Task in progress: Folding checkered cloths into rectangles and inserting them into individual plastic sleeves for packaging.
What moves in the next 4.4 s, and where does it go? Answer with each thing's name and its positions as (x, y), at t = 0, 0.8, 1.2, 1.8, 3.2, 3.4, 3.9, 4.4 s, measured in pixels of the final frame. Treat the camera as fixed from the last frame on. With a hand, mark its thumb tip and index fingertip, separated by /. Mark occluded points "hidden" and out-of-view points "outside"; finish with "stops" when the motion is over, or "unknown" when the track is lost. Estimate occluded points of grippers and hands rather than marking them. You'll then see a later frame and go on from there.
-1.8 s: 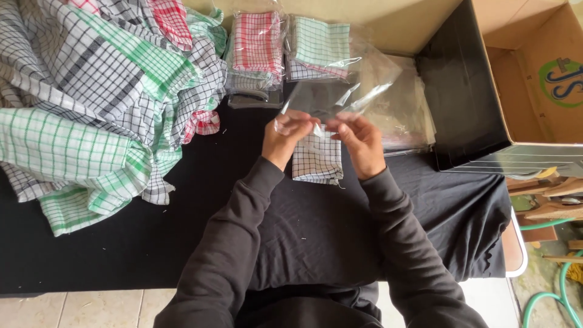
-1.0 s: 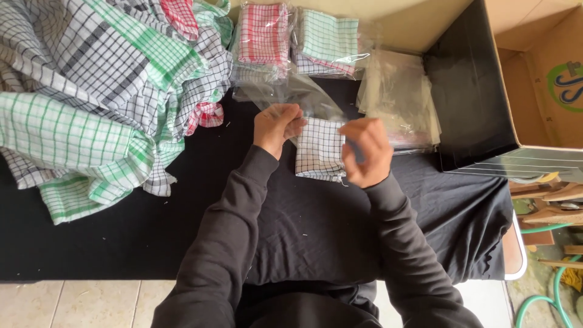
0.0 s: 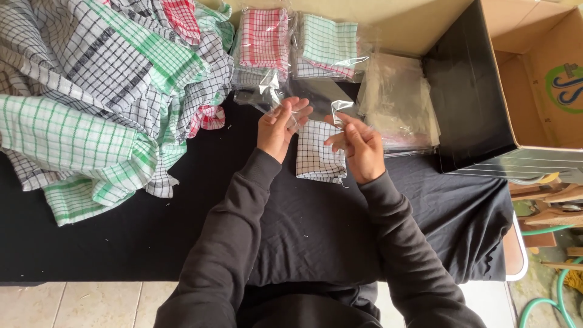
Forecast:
clear plastic sleeve: (301, 102) (319, 102) (318, 112) (286, 117) (265, 112) (266, 111) (267, 114) (264, 109)
folded black-and-white checkered cloth: (321, 151) (321, 151) (321, 151) (321, 151) (321, 149) (324, 148) (335, 135) (334, 158)
left hand: (288, 102)/(298, 98) (279, 99)/(292, 88) (284, 100)/(303, 93) (275, 102)/(279, 84) (227, 93)/(235, 68) (229, 94)/(240, 70) (226, 95)/(237, 68) (228, 100)/(234, 66)
right hand: (348, 125)/(336, 114) (355, 127)/(348, 102) (360, 127)/(344, 104) (296, 173)/(296, 131) (329, 149)/(344, 139) (327, 145)/(335, 138) (341, 130)/(340, 122) (339, 155)/(331, 140)

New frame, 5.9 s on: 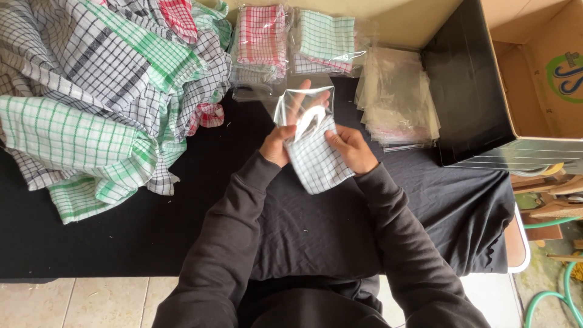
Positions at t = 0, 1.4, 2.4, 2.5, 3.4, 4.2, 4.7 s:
clear plastic sleeve: (305, 114) (316, 113) (295, 100) (293, 100) (280, 99) (273, 96) (298, 102)
folded black-and-white checkered cloth: (319, 155) (331, 142) (319, 106) (322, 108) (329, 121) (315, 119) (322, 113)
left hand: (294, 128)/(308, 80) (321, 127)/(325, 125) (304, 110)/(312, 96) (309, 116)/(314, 98) (287, 105)/(281, 83) (313, 123)/(288, 83) (336, 139)/(319, 104)
right hand: (324, 129)/(320, 140) (339, 112)/(334, 127) (331, 129)/(328, 115) (333, 121)/(333, 106) (343, 114)/(338, 111) (329, 124)/(328, 127) (333, 117)/(327, 119)

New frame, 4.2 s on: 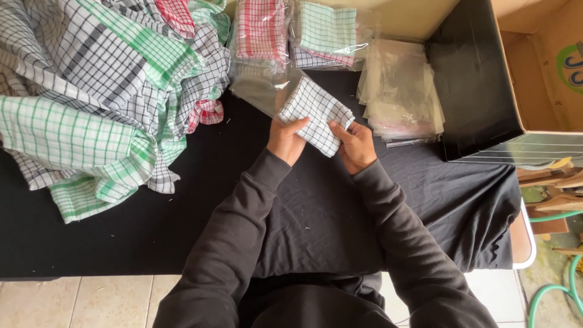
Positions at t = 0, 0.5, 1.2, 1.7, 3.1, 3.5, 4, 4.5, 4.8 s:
clear plastic sleeve: (271, 91) (298, 97) (286, 123) (289, 126) (299, 94) (337, 102) (337, 116) (359, 109) (358, 112)
folded black-and-white checkered cloth: (315, 114) (322, 108) (291, 125) (289, 120) (295, 98) (330, 110) (336, 134) (351, 126) (349, 125)
left hand: (313, 119)/(288, 78) (337, 135)/(319, 99) (254, 100)/(290, 90) (263, 101)/(299, 84) (276, 88)/(275, 81) (295, 107)/(304, 102) (316, 116)/(323, 103) (337, 146)/(334, 129) (332, 139)/(327, 123)
right hand: (330, 120)/(328, 123) (333, 112)/(328, 114) (300, 149)/(284, 130) (298, 149)/(288, 127) (378, 106)/(373, 96) (353, 105)/(350, 101) (359, 104)/(355, 109) (387, 100)/(382, 98) (381, 99)/(381, 100)

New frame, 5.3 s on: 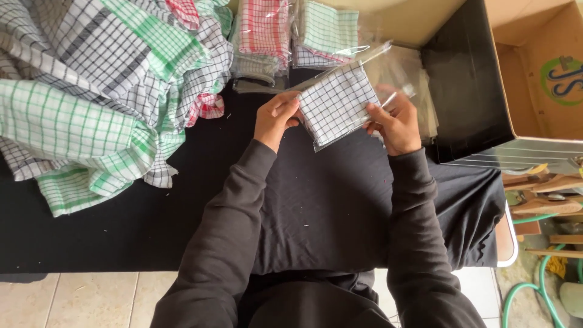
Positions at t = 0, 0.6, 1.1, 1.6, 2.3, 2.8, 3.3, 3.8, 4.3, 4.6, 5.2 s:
clear plastic sleeve: (348, 98) (316, 65) (272, 17) (254, 14) (270, 16) stops
folded black-and-white checkered cloth: (339, 104) (313, 71) (272, 20) (254, 17) (269, 18) stops
green-and-white checkered cloth: (160, 38) (160, 38) (160, 38) (160, 38) (160, 38) (160, 38) (148, 28) (193, 20) (253, 106) (322, 145) (300, 104)
left hand: (299, 101)/(299, 94) (281, 91)/(281, 91) (248, 90)/(254, 85) (251, 90)/(259, 89) (265, 89)/(271, 86) (274, 96)/(281, 93) (172, 49)/(178, 43) (271, 50)/(288, 35) (343, 130)/(351, 99) (318, 160)/(316, 127) (265, 93)/(268, 92)
right hand: (369, 104)/(375, 93) (342, 44)/(347, 37) (295, 10)/(297, 3) (254, 51)/(258, 38) (300, 130)/(297, 113) (305, 129)/(302, 115) (303, 129)/(299, 116) (306, 126)/(302, 107) (349, 112)/(344, 102) (383, 97)/(369, 95) (381, 90)/(369, 123)

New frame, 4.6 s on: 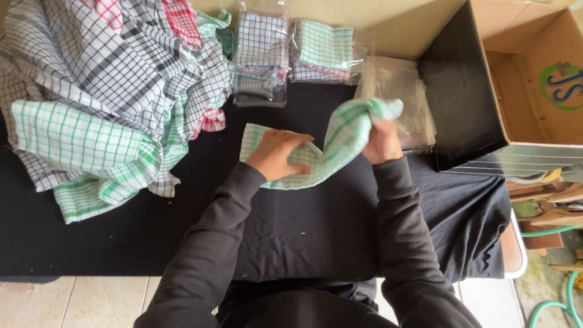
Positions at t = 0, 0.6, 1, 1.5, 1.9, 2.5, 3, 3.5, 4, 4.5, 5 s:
green-and-white checkered cloth: (319, 157) (298, 117) (295, 134) (292, 151) (290, 139) (306, 142) (289, 121) (298, 163) (317, 192) (317, 149) (316, 161)
left hand: (312, 171)/(311, 139) (259, 107)/(262, 106) (288, 122)/(284, 123) (279, 159)/(276, 135) (259, 141)/(262, 125) (233, 117)/(229, 110) (250, 171)/(247, 159) (321, 217)/(327, 219) (306, 161)/(314, 151) (265, 141)/(262, 140) (253, 140)/(253, 135)
right hand: (372, 109)/(358, 107) (373, 102)/(363, 134) (343, 118)/(355, 96) (332, 122)/(323, 123) (327, 145)/(326, 135) (370, 116)/(365, 117) (327, 136)/(335, 126) (318, 134)/(313, 140) (333, 181)/(319, 170) (359, 115)/(349, 111) (374, 132)/(367, 137)

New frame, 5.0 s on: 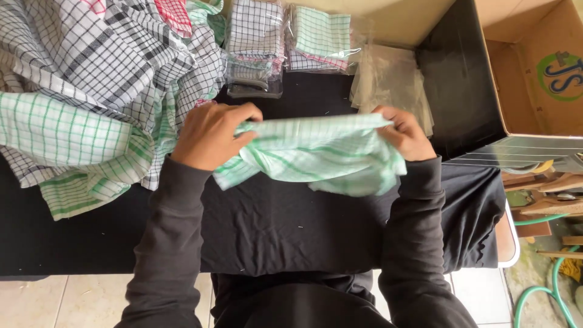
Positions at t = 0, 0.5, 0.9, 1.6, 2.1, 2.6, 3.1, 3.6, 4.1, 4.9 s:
green-and-white checkered cloth: (314, 153) (295, 133) (320, 148) (301, 153) (304, 153) (301, 157) (304, 166) (304, 167) (308, 165) (303, 164)
left hand: (249, 132)/(250, 127) (204, 99)/(216, 85) (206, 100)/(218, 102) (223, 104)/(207, 104) (217, 133)/(217, 109) (225, 191)/(228, 152) (214, 201)/(212, 186) (238, 134)/(239, 123) (244, 111)/(255, 102) (251, 150)/(255, 127)
right hand: (374, 124)/(367, 128) (403, 123)/(390, 121) (434, 140)/(453, 135) (389, 119)/(394, 111) (386, 156)/(398, 124) (385, 183)/(389, 135) (393, 187)/(387, 164) (390, 133)/(393, 132) (389, 129)/(398, 128) (373, 166)/(370, 143)

